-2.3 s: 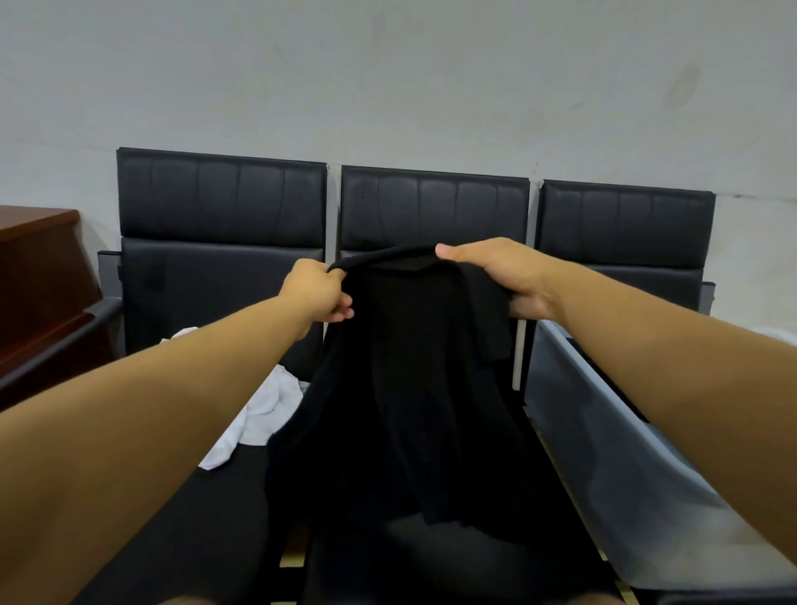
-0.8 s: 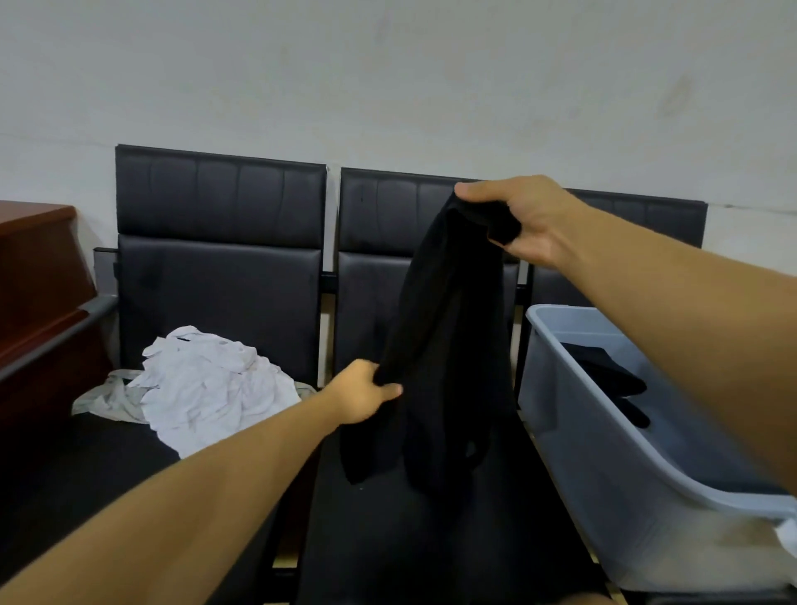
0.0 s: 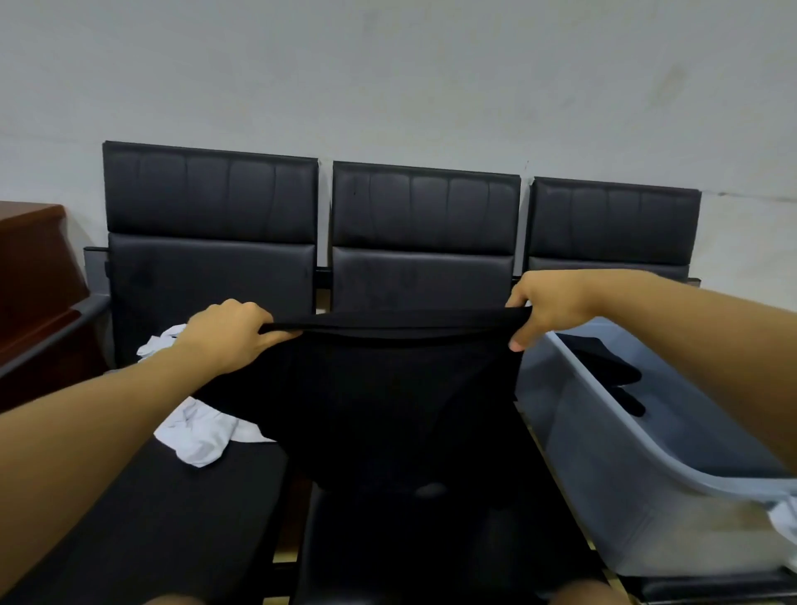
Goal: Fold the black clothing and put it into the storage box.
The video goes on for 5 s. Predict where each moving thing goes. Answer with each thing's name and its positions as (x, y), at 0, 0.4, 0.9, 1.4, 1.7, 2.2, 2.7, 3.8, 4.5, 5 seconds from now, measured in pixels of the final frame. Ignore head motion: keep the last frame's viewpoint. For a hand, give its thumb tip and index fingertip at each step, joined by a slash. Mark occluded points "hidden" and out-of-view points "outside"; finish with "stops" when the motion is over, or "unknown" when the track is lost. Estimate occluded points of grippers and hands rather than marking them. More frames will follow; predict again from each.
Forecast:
black garment: (380, 405) (373, 420) (391, 463) (410, 296) (413, 210) (406, 476) (399, 470) (395, 480) (389, 482) (383, 479)
left hand: (301, 331)/(270, 346) (258, 394)/(250, 383) (272, 424)/(261, 427) (318, 219)/(334, 204) (301, 139)/(322, 131) (310, 456)/(280, 467) (336, 396)/(308, 407) (414, 495)/(394, 482) (347, 479)/(359, 454) (346, 477)/(305, 468)
right hand: (506, 349)/(506, 341) (513, 346)/(528, 352) (532, 399)/(524, 399) (518, 206)/(512, 195) (553, 144)/(547, 132) (513, 429)/(511, 434) (487, 375)/(500, 402) (383, 443)/(370, 422) (413, 458)/(438, 445) (425, 456)/(457, 461)

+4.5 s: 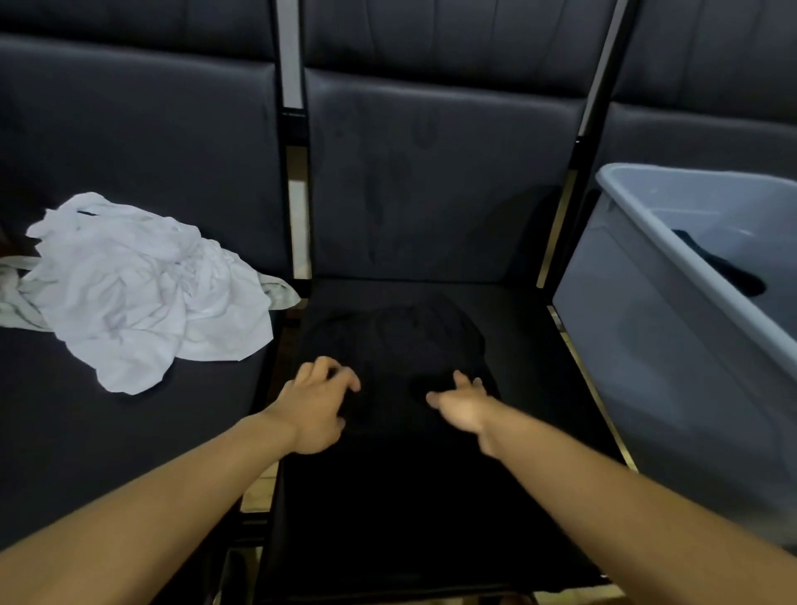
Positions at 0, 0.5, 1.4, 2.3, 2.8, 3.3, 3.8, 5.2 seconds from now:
black garment: (396, 418) (388, 413) (412, 381) (418, 427) (407, 415) (414, 418) (422, 403) (393, 426)
left hand: (339, 418)/(356, 384) (339, 412)/(283, 398) (312, 329)/(323, 320) (375, 399)/(381, 392) (379, 424)/(380, 400) (388, 396)/(340, 385) (394, 344)/(387, 337) (398, 406)/(396, 354)
right hand: (429, 388)/(459, 368) (444, 386)/(483, 388) (473, 334)/(484, 310) (460, 371)/(457, 353) (423, 415)/(435, 404) (424, 412)/(465, 418) (447, 358)/(448, 370) (404, 424)/(432, 387)

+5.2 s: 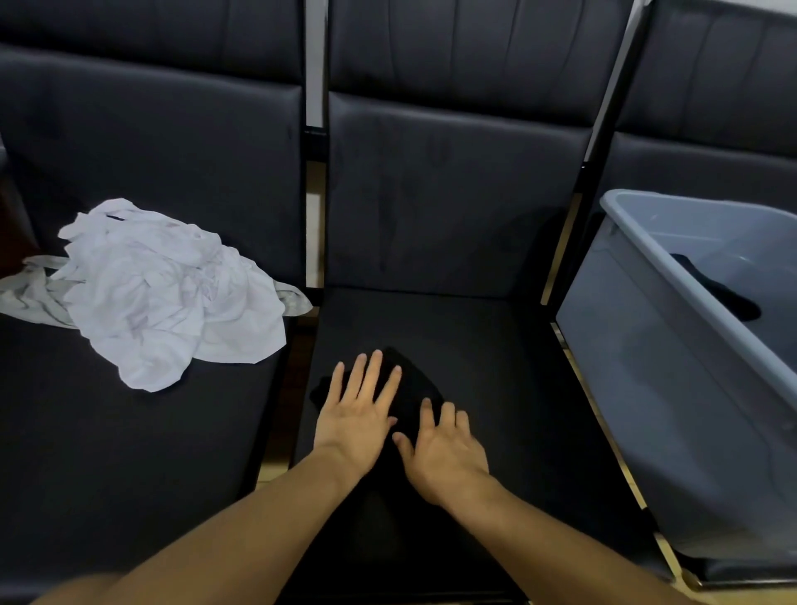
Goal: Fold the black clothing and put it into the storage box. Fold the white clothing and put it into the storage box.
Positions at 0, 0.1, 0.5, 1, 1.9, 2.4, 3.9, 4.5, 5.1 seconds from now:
black garment: (389, 430) (392, 429) (398, 430) (416, 415) outside (764, 407) stops
white tank top: (139, 306) (139, 306) (139, 306) (139, 306) hidden hidden (96, 284) (122, 310) (184, 357)
white garment: (235, 303) (235, 303) (235, 303) (235, 303) (235, 303) (235, 303) (242, 310) (303, 284) (318, 322)
left hand: (394, 410)/(394, 360) (390, 408)/(378, 353) (387, 410)/(342, 398) (404, 391)/(392, 376) outside outside (91, 323)/(91, 340) outside (165, 205)/(156, 215)
right hand: (399, 428)/(427, 394) (397, 429)/(428, 411) (425, 397)/(443, 402) (441, 384)/(457, 371) outside outside (251, 360)/(241, 349) (445, 185)/(426, 183) (410, 242)/(392, 235)

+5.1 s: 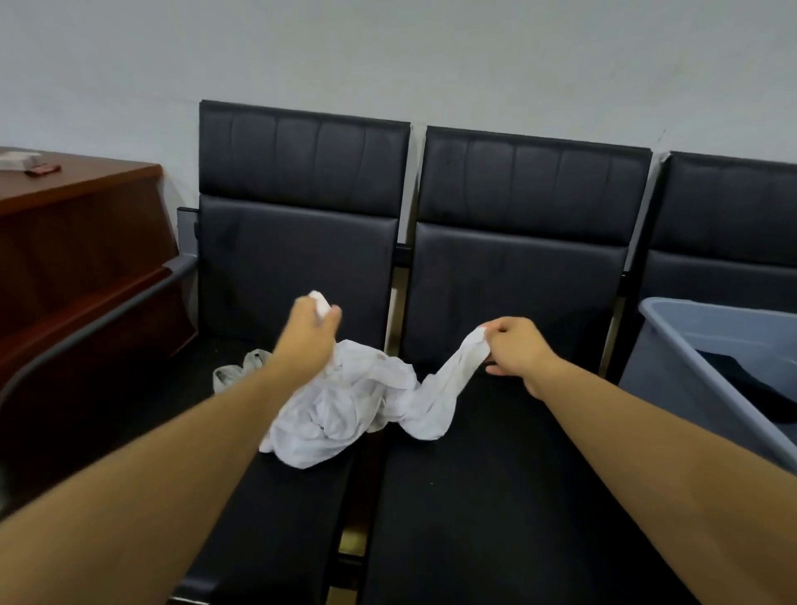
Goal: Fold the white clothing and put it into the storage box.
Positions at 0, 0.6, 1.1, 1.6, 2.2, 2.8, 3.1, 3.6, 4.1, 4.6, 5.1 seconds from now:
white tank top: (318, 412) (261, 410) (256, 409) (209, 288) (506, 266) (629, 359) (589, 336) (526, 392) (497, 342) (530, 238) (524, 504)
white garment: (411, 393) (364, 386) (337, 385) (324, 384) stops
left hand: (335, 308)/(324, 312) (309, 418)/(323, 390) (236, 354)/(240, 341) (174, 77)/(181, 46) outside outside (490, 32)/outside (378, 142)/(355, 181) (326, 194)/(322, 193) (337, 166)/(348, 154) (340, 402)/(300, 383)
right hand: (490, 337)/(475, 331) (419, 401)/(411, 402) (382, 399)/(377, 403) (353, 295)/(347, 295) (520, 50)/(526, 65) (629, 155)/(631, 160) (658, 200)/(660, 207) (708, 445)/(706, 423) (706, 306)/(704, 304) (757, 240)/(756, 258) (713, 496)/outside

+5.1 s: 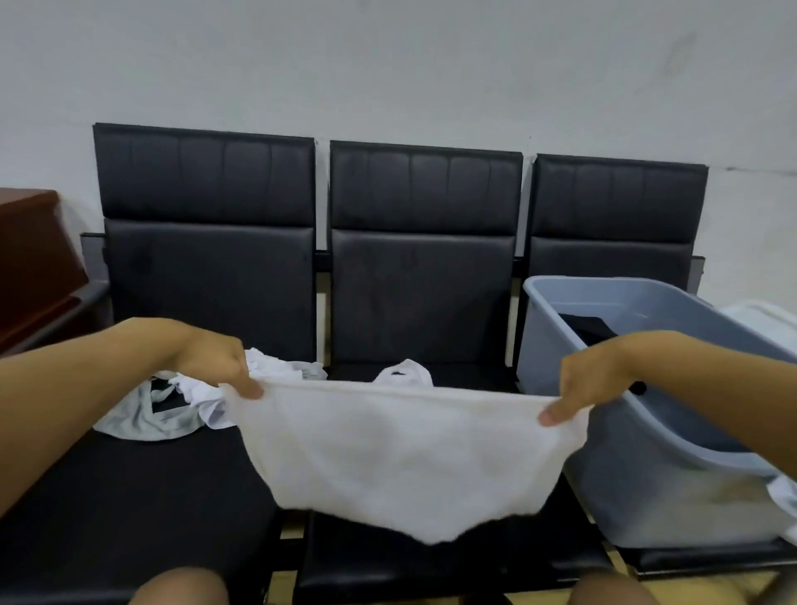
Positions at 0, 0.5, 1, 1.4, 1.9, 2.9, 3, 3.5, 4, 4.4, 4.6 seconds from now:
white tank top: (408, 449) (416, 450) (417, 467) (421, 460) (422, 454) (415, 467) (414, 468) (413, 471) (409, 435) (401, 449) (402, 462)
left hand: (259, 397)/(218, 385) (344, 357)/(306, 370) (359, 382)/(335, 385) (416, 411)/(401, 399) (436, 475)/(433, 434) (354, 439)/(325, 439) (352, 439)/(331, 439) (339, 443)/(330, 451) (344, 396)/(350, 387) (344, 389)/(335, 366) (339, 409)/(325, 387)
right hand: (539, 418)/(589, 416) (485, 369)/(514, 380) (474, 389)/(497, 393) (421, 401)/(413, 392) (424, 418)/(420, 396) (463, 448)/(491, 455) (460, 448)/(486, 456) (466, 431)/(476, 442) (468, 404)/(465, 398) (439, 418)/(447, 396) (439, 435)/(448, 411)

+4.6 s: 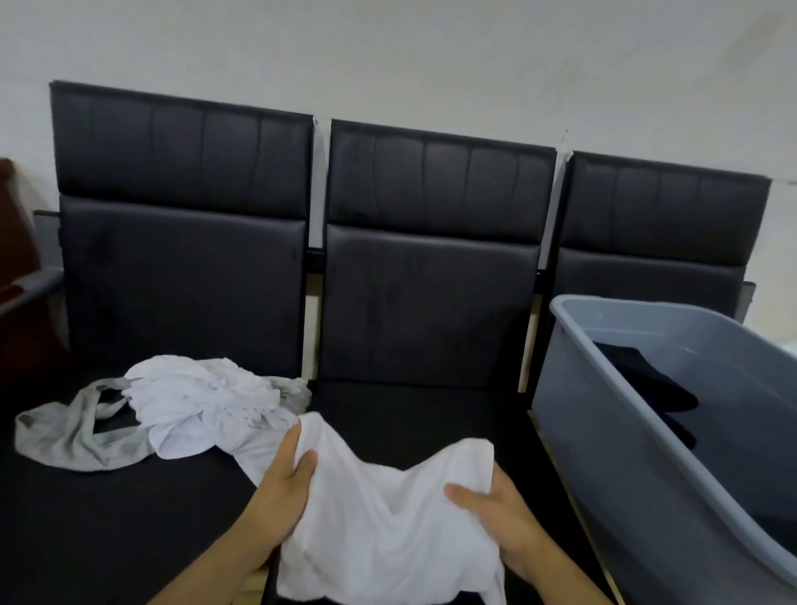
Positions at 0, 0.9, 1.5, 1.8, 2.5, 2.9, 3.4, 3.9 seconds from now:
white tank top: (392, 524) (414, 542) (411, 534) (406, 541) (417, 527) (422, 497) (403, 541) (405, 544)
left hand: (314, 447)/(301, 414) (336, 508)/(330, 446) (398, 576)/(397, 565) (364, 525)/(349, 505) (398, 486)/(385, 500) (385, 455)/(384, 438) (365, 498)/(342, 475) (391, 517)/(366, 492)
right hand: (442, 491)/(455, 454) (468, 513)/(501, 459) (428, 532)/(416, 505) (424, 515)/(431, 520) (438, 507)/(446, 511) (444, 458)/(449, 447) (428, 500)/(460, 493) (421, 525)/(444, 498)

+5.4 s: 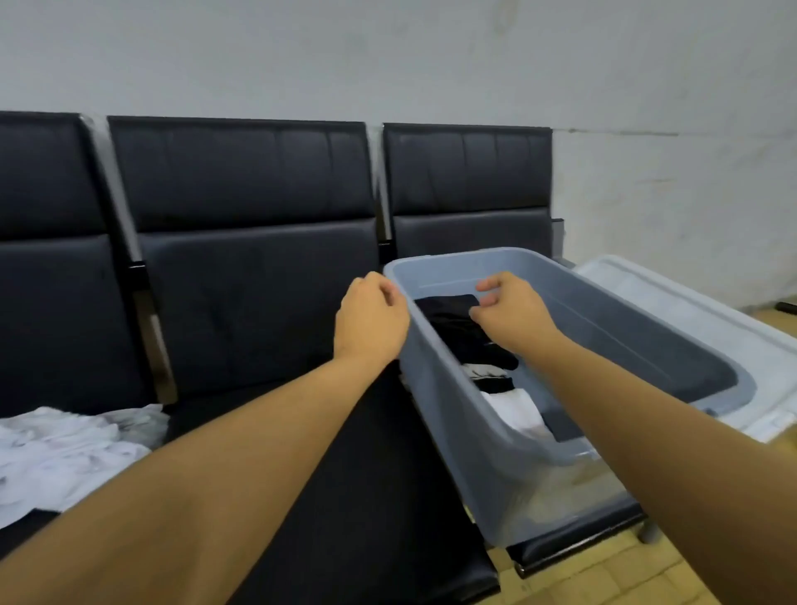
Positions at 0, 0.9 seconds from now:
left hand: (394, 286)/(398, 292) outside
right hand: (476, 309)/(480, 289) (90, 457)/(111, 434)

